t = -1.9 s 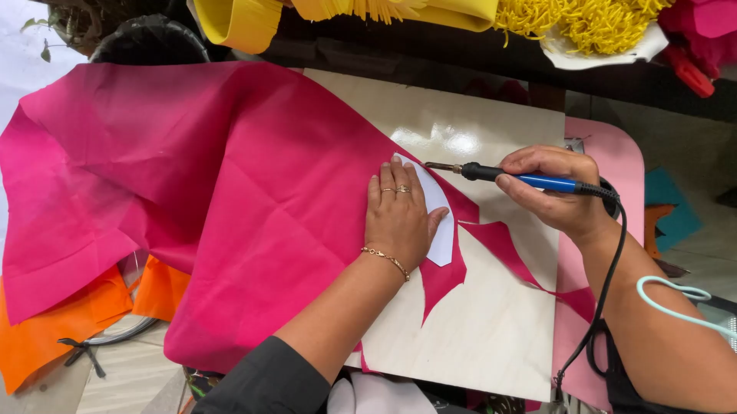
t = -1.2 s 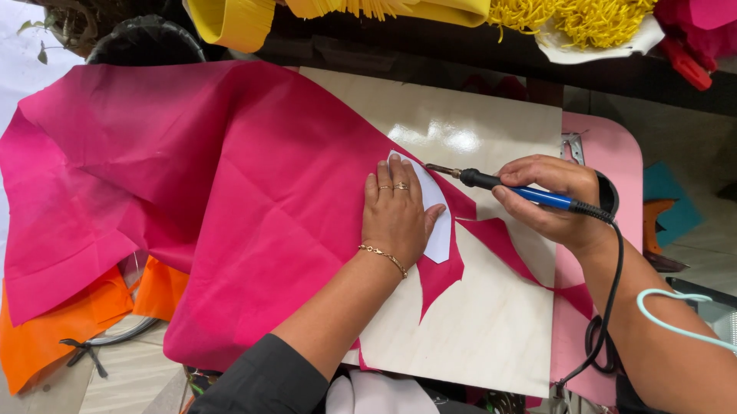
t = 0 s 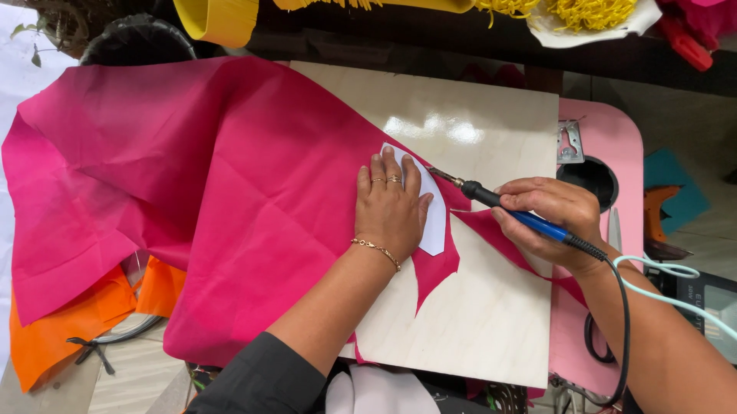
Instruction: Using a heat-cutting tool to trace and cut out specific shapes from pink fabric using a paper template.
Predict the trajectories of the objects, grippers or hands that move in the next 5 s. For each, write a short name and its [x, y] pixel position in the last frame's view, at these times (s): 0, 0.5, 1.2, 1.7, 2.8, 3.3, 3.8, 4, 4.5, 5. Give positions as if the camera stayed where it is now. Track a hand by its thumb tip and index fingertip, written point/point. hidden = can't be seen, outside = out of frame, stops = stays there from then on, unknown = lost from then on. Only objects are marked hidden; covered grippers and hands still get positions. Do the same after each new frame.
blue and black soldering iron: [509, 210] [508, 219] [507, 236] [507, 250] [507, 280] [521, 312] [614, 200] [600, 172] [578, 178] [566, 183]
left hand: [428, 196]/[406, 159] [427, 196]/[406, 160] [427, 196]/[414, 167] [427, 197]/[414, 167] [426, 197]/[413, 167] [426, 199]/[413, 169] [437, 210]/[413, 167] stops
right hand: [493, 211]/[503, 204] [491, 225]/[502, 216] [491, 241]/[506, 236] [495, 256]/[509, 252] [496, 284]/[513, 282] [510, 306]/[516, 311] [609, 213]/[602, 207] [615, 180]/[595, 183] [589, 196]/[570, 182] [548, 230]/[547, 216]

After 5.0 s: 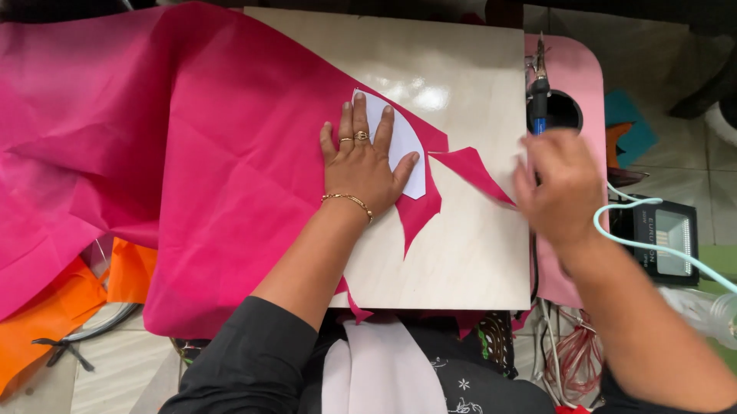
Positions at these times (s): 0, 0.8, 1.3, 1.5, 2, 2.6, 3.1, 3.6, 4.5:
white petal-shaped paper template: [395, 140] [393, 140] [386, 136] [386, 141] [376, 134] [384, 141] [384, 148] [375, 136] [373, 139]
large pink fabric sheet: [184, 161] [184, 161] [186, 169] [189, 172] [189, 175] [192, 177] [193, 177] [192, 175] [173, 181]
left hand: [414, 154]/[387, 109] [415, 157]/[384, 113] [406, 160]/[384, 111] [386, 151]/[385, 112] [373, 139]/[380, 120] [389, 107]/[394, 108] [381, 113]/[385, 109] [321, 80]/[331, 78] [231, 205]/[234, 210]
right hand: [524, 157]/[523, 142] [425, 197]/[438, 173] [404, 197]/[415, 167] [430, 178]/[409, 164] [392, 159]/[386, 158] [385, 160]/[383, 155] [380, 155]/[382, 158] [375, 147]/[376, 150] [380, 147]/[383, 157]

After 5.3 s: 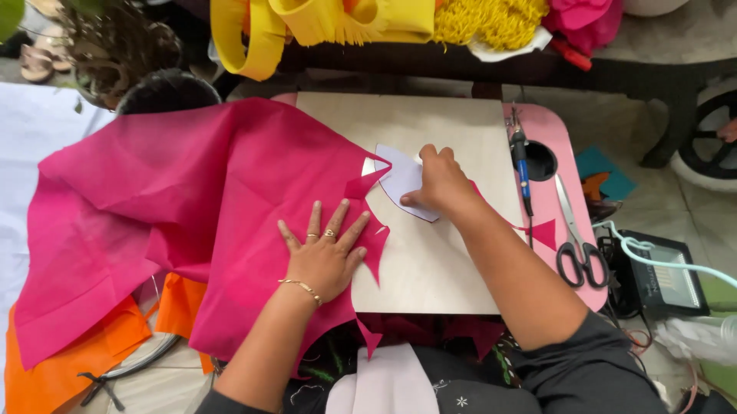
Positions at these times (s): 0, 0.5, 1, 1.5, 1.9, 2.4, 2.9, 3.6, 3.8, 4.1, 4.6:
white petal-shaped paper template: [405, 182] [416, 183] [522, 182] [513, 231] [507, 242] [449, 318] [349, 241] [340, 248] [348, 242] [376, 265] [513, 257]
large pink fabric sheet: [225, 219] [209, 224] [211, 215] [212, 212] stops
pink fabric petal: hidden [405, 213] [485, 218] [453, 272] [384, 262] [446, 266] [641, 51] outside outside outside hidden
left hand: [363, 251]/[367, 217] [372, 261]/[370, 230] [371, 261]/[370, 229] [454, 295]/[461, 277] [374, 281]/[402, 261] [429, 275]/[449, 270] [348, 242]/[346, 215] [339, 249]/[336, 224] [348, 240]/[343, 215] [384, 278]/[385, 238] [347, 275]/[335, 237]
right hand: [405, 203]/[425, 161] [417, 215]/[436, 171] [543, 223]/[554, 198] [553, 286]/[560, 271] [532, 266]/[570, 230] [467, 309]/[458, 290] [617, 59]/[628, 69] outside [466, 92]/[476, 71] [403, 281]/[412, 233] [538, 289]/[559, 256]

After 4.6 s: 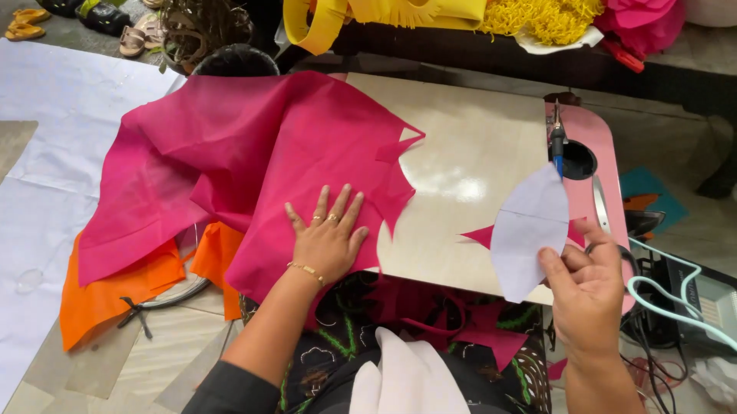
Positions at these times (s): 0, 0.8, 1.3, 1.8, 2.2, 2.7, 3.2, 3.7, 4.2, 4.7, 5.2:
white petal-shaped paper template: [530, 231] [452, 223] stops
black-handled scissors: [603, 224] [603, 224] [605, 241] [607, 239] [604, 277] [477, 235] [455, 196] [454, 192] [450, 193] [423, 171] [413, 164]
thin pink fabric scrap with triangular ends: [481, 237] [519, 223] [523, 218] stops
jagged pink fabric offcut: hidden hidden hidden hidden hidden hidden hidden hidden [496, 151] [469, 166] [475, 166]
left hand: [367, 227]/[361, 194] [394, 226]/[387, 193] [409, 190]/[405, 185] [439, 115]/[437, 119] [446, 132]/[438, 138] [455, 119]/[449, 133] [459, 130]/[459, 135] [459, 133]/[459, 139] [471, 157]/[479, 148] [486, 179]/[484, 177] [461, 186]/[477, 177]
right hand: [548, 254]/[574, 225] [551, 245]/[556, 241] [607, 269]/[627, 261] [613, 266]/[628, 259] [613, 325]/[616, 299] [474, 281]/[491, 245] [451, 227]/[470, 211] [454, 217]/[469, 200] [446, 209]/[458, 200] [446, 237]/[455, 214] [450, 222]/[447, 197]

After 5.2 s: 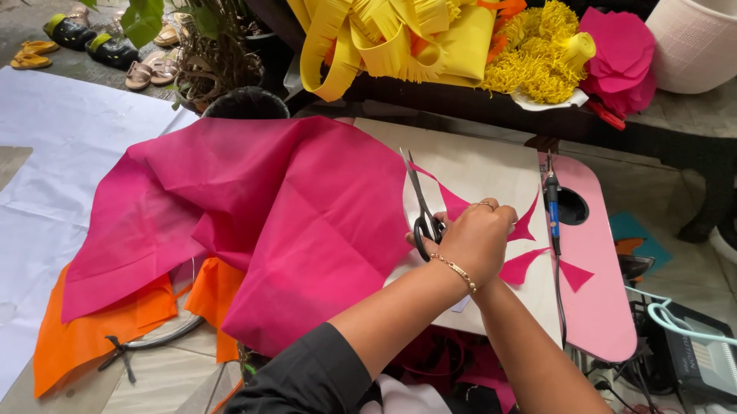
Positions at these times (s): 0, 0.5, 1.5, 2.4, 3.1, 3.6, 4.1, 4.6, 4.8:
white petal-shaped paper template: [459, 304] [459, 304] [459, 304] [459, 304] [459, 304] [459, 254] [482, 266] [482, 259] [484, 259]
large pink fabric sheet: [259, 224] [264, 222] [264, 222] [270, 217] [284, 204] [282, 210] [286, 214] [280, 200] [279, 189]
black-handled scissors: [423, 209] [426, 213] [627, 313] [617, 305] stops
thin pink fabric scrap with triangular ends: [519, 266] [519, 266] [519, 266] [519, 254] [514, 258] [544, 256] stops
jagged pink fabric offcut: [484, 215] [469, 209] [444, 388] [450, 377] stops
left hand: [470, 233]/[486, 225] [508, 236]/[513, 229] [437, 375]/[459, 366] [378, 252]/[372, 224] [401, 222]/[389, 197] [406, 235]/[403, 211] [401, 266]/[406, 239] [407, 244]/[405, 220] [409, 230]/[397, 207]
right hand: [463, 269]/[457, 243] [484, 273]/[473, 241] [616, 335]/[633, 336] [510, 254]/[512, 254] [578, 270]/[581, 266] [464, 283]/[472, 275] [490, 290]/[503, 257] [473, 266]/[490, 251] [483, 276]/[511, 245]

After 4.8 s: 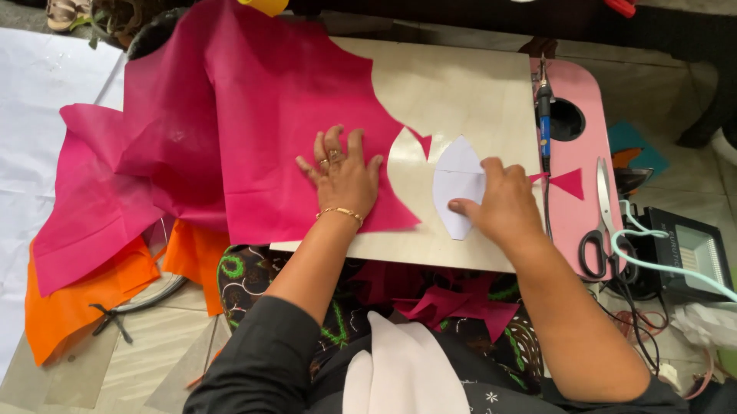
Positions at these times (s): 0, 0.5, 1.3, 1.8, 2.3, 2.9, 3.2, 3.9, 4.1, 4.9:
white petal-shaped paper template: [458, 187] [461, 189] [452, 186] [453, 182] [411, 159] [401, 179] stops
large pink fabric sheet: [230, 132] [222, 140] [221, 137] [218, 134] [239, 135] [244, 140] [252, 145] stops
left hand: [377, 163]/[362, 139] [375, 202]/[371, 168] [386, 197]/[385, 164] [386, 202]/[375, 167] [384, 207]/[372, 169] [394, 209]/[392, 182] [398, 205]/[389, 171] [411, 207]/[395, 169] [410, 210]/[396, 169] [405, 211]/[397, 174]
right hand: [458, 207]/[489, 168] [461, 206]/[482, 168] [465, 204]/[474, 170] [459, 204]/[483, 162] [431, 169]/[436, 166] [442, 210]/[449, 205] stops

